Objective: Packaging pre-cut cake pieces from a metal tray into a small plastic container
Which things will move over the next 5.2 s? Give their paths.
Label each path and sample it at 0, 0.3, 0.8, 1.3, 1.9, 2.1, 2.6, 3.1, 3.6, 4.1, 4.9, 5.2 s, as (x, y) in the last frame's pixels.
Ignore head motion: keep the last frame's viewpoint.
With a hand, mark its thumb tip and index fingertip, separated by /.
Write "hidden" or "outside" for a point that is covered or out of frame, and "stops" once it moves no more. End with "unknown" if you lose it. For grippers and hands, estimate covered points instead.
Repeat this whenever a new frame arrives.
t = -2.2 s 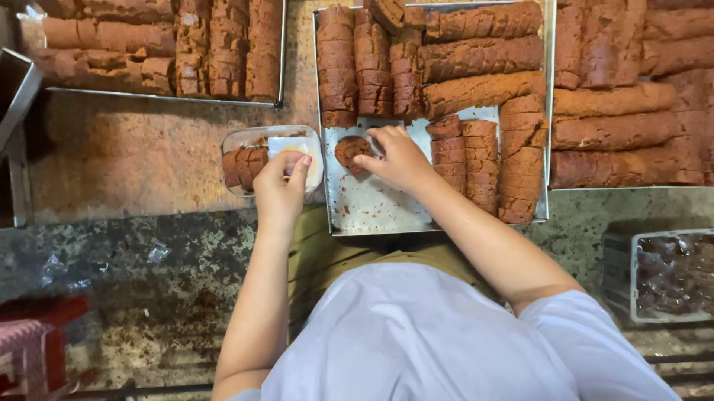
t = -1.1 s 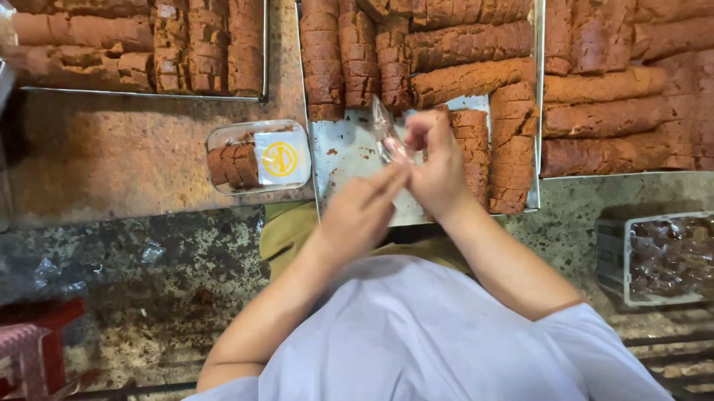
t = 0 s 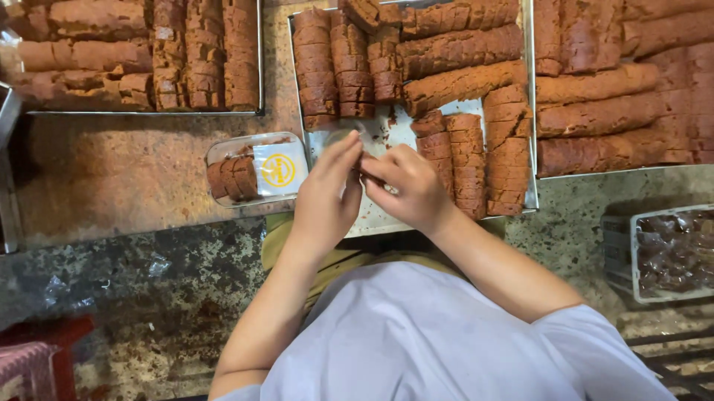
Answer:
brown cake slice: (366, 167) (385, 162) hidden hidden hidden hidden hidden hidden hidden hidden hidden hidden
clear plastic wrapper with yellow logo: (344, 145) (385, 157) hidden hidden hidden hidden hidden hidden hidden hidden hidden hidden
brown cake slice: (357, 110) (357, 110) (349, 116) (363, 155) (376, 139) (405, 158) hidden hidden hidden hidden hidden hidden
clear plastic wrapper with yellow logo: (279, 169) (279, 169) (276, 159) (341, 151) (373, 131) (404, 156) hidden hidden hidden hidden hidden hidden
brown cake slice: (321, 123) (321, 123) (321, 123) (321, 123) (321, 123) (321, 123) (321, 123) (321, 123) (321, 123) (316, 133) (361, 165) (363, 152)
clear plastic wrapper with yellow logo: hidden hidden hidden (278, 169) (278, 169) (278, 169) (278, 169) (278, 169) (278, 169) (274, 161) (338, 132) (365, 147)
left hand: (351, 176)/(361, 144) (388, 214)/(403, 183) (301, 171)/(296, 169) (351, 178)/(363, 139) (390, 179)/(404, 158) (386, 217)/(409, 183) (329, 257)/(330, 263) (335, 273)/(333, 265) (349, 273)/(360, 254) (304, 180)/(292, 171) (349, 179)/(355, 140) (380, 186)/(395, 160)
right hand: (366, 178)/(361, 167) (384, 167)/(381, 128) (364, 146)/(365, 117) (368, 178)/(374, 160) (377, 151)/(387, 130) (404, 148)/(390, 134) (487, 241)/(481, 242) (473, 275)/(466, 275) (405, 180)/(406, 169) (344, 139)/(333, 130) (362, 182)/(357, 174) (375, 166)/(379, 132)

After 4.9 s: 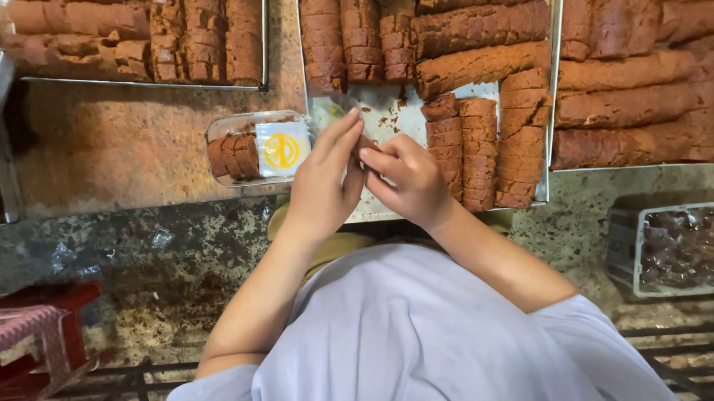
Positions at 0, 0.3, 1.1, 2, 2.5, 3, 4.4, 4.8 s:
clear plastic wrapper with yellow logo: (345, 114) (372, 131) hidden hidden hidden hidden hidden hidden
brown cake slice: (364, 77) (364, 77) (340, 102) (367, 153) (383, 136) hidden hidden hidden
clear plastic wrapper with yellow logo: (281, 149) (281, 149) (276, 142) (343, 148) (380, 134) hidden hidden hidden
brown cake slice: hidden hidden (396, 77) (396, 77) (396, 77) (392, 81) (355, 235) (358, 232)
clear plastic wrapper with yellow logo: hidden hidden hidden (277, 155) (277, 155) (276, 144) (355, 233) (359, 231)
brown cake slice: hidden hidden hidden (361, 78) (361, 78) (361, 78) (354, 140) (356, 140)
left hand: (354, 163)/(362, 122) (387, 174)/(403, 145) (293, 157)/(297, 152) (350, 166)/(354, 125) (381, 188)/(403, 164) (299, 153)/(305, 158) (324, 161)/(333, 143) (323, 194)/(325, 181)
right hand: (368, 167)/(362, 159) (382, 150)/(388, 114) (345, 116)/(344, 98) (369, 171)/(364, 152) (384, 139)/(385, 108) (400, 95)/(403, 83) (363, 159)/(360, 163) (354, 228)/(357, 223)

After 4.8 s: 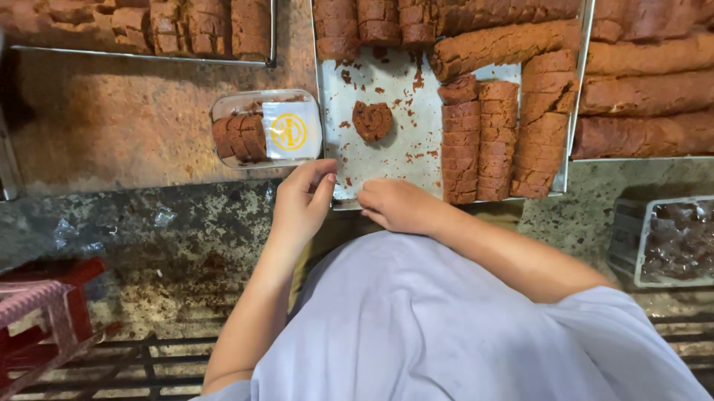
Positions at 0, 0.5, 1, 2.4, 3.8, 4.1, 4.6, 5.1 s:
brown cake slice: (371, 120) (371, 120) (371, 120) (418, 80) hidden hidden hidden hidden
brown cake slice: hidden hidden hidden (414, 39) (395, 46) (380, 124) (402, 124) hidden
clear plastic wrapper with yellow logo: hidden hidden hidden hidden (287, 122) (356, 119) (402, 121) hidden
brown cake slice: hidden hidden hidden hidden hidden (410, 41) (410, 41) (391, 68)
left hand: (334, 177)/(337, 164) (364, 222)/(360, 225) (341, 189)/(346, 202) (309, 137)/(314, 124) (306, 135)/(302, 137) (359, 140)/(373, 95) (395, 166)/(417, 144) (302, 141)/(309, 134)
right hand: (364, 213)/(367, 208) (363, 213)/(367, 207) (377, 193)/(372, 180) (424, 93)/(442, 69) (397, 67)/(401, 53) (385, 151)/(389, 129) (400, 116)/(385, 103) (387, 86)/(407, 66)

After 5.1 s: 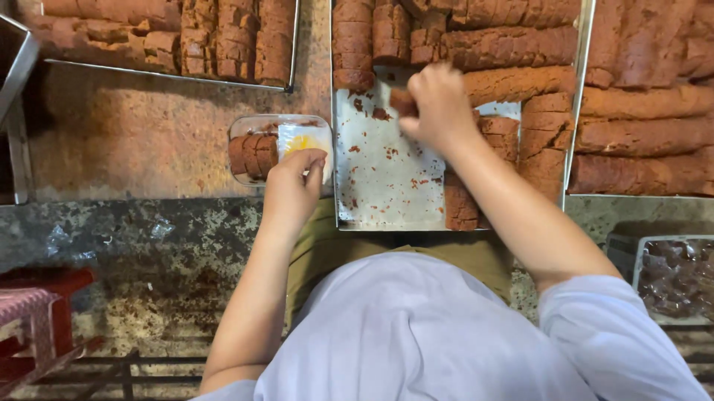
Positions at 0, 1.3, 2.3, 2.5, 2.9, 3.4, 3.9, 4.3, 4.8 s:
brown cake slice: (354, 81) (345, 93) (425, 49) hidden hidden hidden hidden hidden hidden
clear plastic wrapper with yellow logo: hidden (301, 141) (425, 42) hidden hidden hidden hidden hidden hidden
brown cake slice: hidden hidden hidden (418, 1) (410, 31) (391, 160) (412, 7) hidden hidden
clear plastic wrapper with yellow logo: hidden hidden (303, 148) (305, 143) (304, 145) (380, 144) (414, 5) hidden hidden
brown cake slice: hidden hidden hidden hidden hidden (396, 64) (396, 64) (384, 67) (379, 149)
clear plastic wrapper with yellow logo: hidden hidden hidden hidden hidden (301, 155) (301, 155) (302, 147) (352, 120)
left hand: (318, 164)/(324, 157) (322, 155)/(329, 154) (354, 155)/(357, 146) (316, 173)/(325, 174) (324, 164)/(330, 155) (377, 167)/(391, 134) (325, 171)/(328, 149) (323, 166)/(328, 160) (362, 155)/(372, 118)
right hand: (399, 117)/(419, 100) (354, 115)/(353, 89) (442, 76)/(449, 17) outside/(445, 5) (412, 35)/(409, 19) (391, 165)/(382, 156) (464, 59)/(485, 10) (396, 81)/(406, 67) (381, 171)/(375, 161)

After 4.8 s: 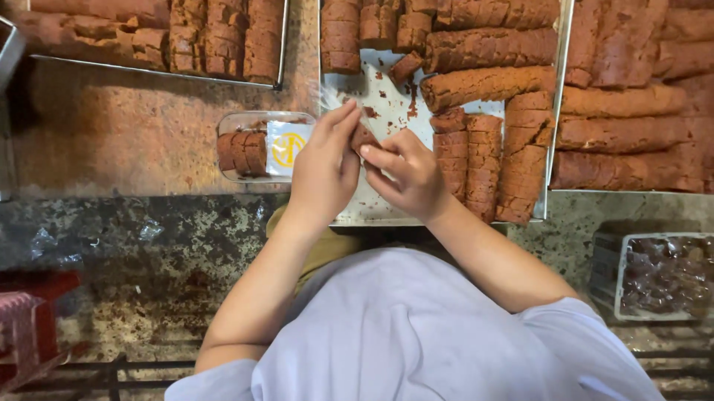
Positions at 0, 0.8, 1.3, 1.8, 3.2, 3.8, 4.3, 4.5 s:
brown cake slice: (365, 140) (400, 173) hidden hidden hidden hidden hidden hidden
clear plastic wrapper with yellow logo: (338, 111) (400, 171) hidden hidden hidden hidden hidden hidden
brown cake slice: (405, 67) (405, 67) (396, 71) (383, 134) hidden hidden hidden hidden
clear plastic wrapper with yellow logo: (287, 148) (287, 148) (279, 133) (332, 141) hidden hidden hidden hidden
brown cake slice: hidden hidden hidden (341, 66) (347, 144) (377, 91) hidden hidden
clear plastic wrapper with yellow logo: hidden hidden hidden (292, 147) (326, 140) (378, 83) hidden hidden
brown cake slice: hidden hidden hidden hidden hidden hidden (368, 50) (385, 58)
clear plastic wrapper with yellow logo: hidden hidden hidden hidden (280, 147) (280, 147) (289, 137) (311, 130)
left hand: (349, 147)/(358, 111) (316, 134)/(336, 155) (291, 148)/(296, 146) (336, 165)/(352, 142) (331, 159)/(340, 120) (330, 155)/(329, 141) (300, 164)/(306, 160) (308, 163)/(326, 133)
right hand: (368, 163)/(361, 153) (417, 165)/(384, 154) (401, 82)/(411, 70) (380, 150)/(405, 126) (351, 164)/(348, 152) (400, 93)/(401, 30) (375, 73)/(389, 51) (385, 81)/(396, 43)

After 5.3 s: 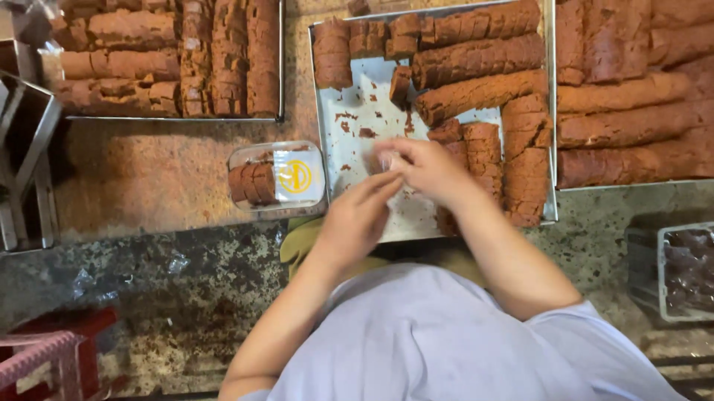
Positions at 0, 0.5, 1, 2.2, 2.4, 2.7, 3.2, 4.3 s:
brown cake slice: (400, 86) (383, 94) (372, 160) hidden hidden hidden hidden hidden
clear plastic wrapper with yellow logo: (297, 176) (295, 164) (351, 156) hidden hidden hidden hidden hidden
brown cake slice: hidden hidden (403, 107) (349, 158) (353, 163) (367, 174) hidden hidden
clear plastic wrapper with yellow logo: hidden hidden (295, 173) (310, 159) (337, 160) (367, 164) hidden hidden
left hand: (388, 200)/(404, 181) (312, 186)/(321, 178) (361, 176)/(364, 135) (331, 174)/(343, 164) (351, 183)/(351, 143) (354, 181)/(357, 153) (321, 184)/(315, 167) (317, 173)/(325, 173)
right hand: (385, 160)/(372, 148) (380, 98)/(381, 91) (367, 175)/(369, 160) (360, 162)/(359, 130) (362, 183)/(361, 167) (367, 190)/(368, 152) (420, 62)/(452, 10) (373, 154)/(376, 147)

